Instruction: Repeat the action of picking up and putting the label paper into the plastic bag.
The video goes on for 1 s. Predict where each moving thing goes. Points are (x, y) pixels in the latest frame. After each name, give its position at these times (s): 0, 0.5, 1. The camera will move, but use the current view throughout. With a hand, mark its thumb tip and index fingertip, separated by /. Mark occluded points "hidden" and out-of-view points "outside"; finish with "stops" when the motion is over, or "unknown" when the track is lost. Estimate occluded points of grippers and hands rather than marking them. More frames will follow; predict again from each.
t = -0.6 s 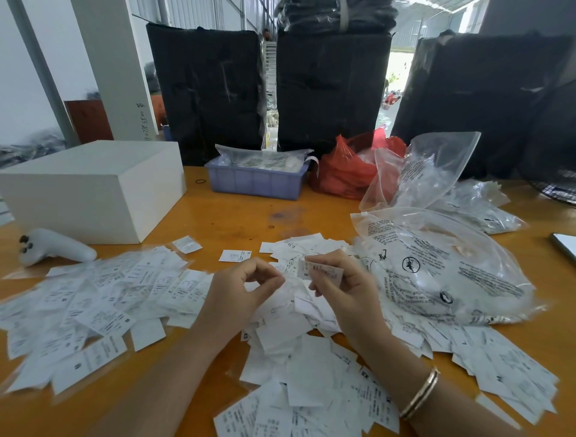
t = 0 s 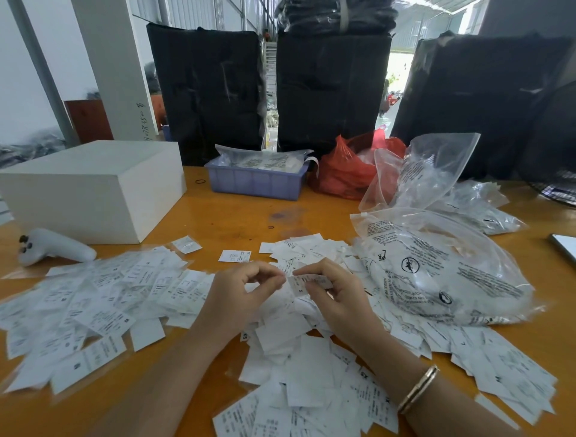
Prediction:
white printed paper label: (307, 280) (293, 274) (285, 285)
right hand: (307, 281)/(293, 275) (306, 271)/(305, 261) (282, 293)/(280, 294)

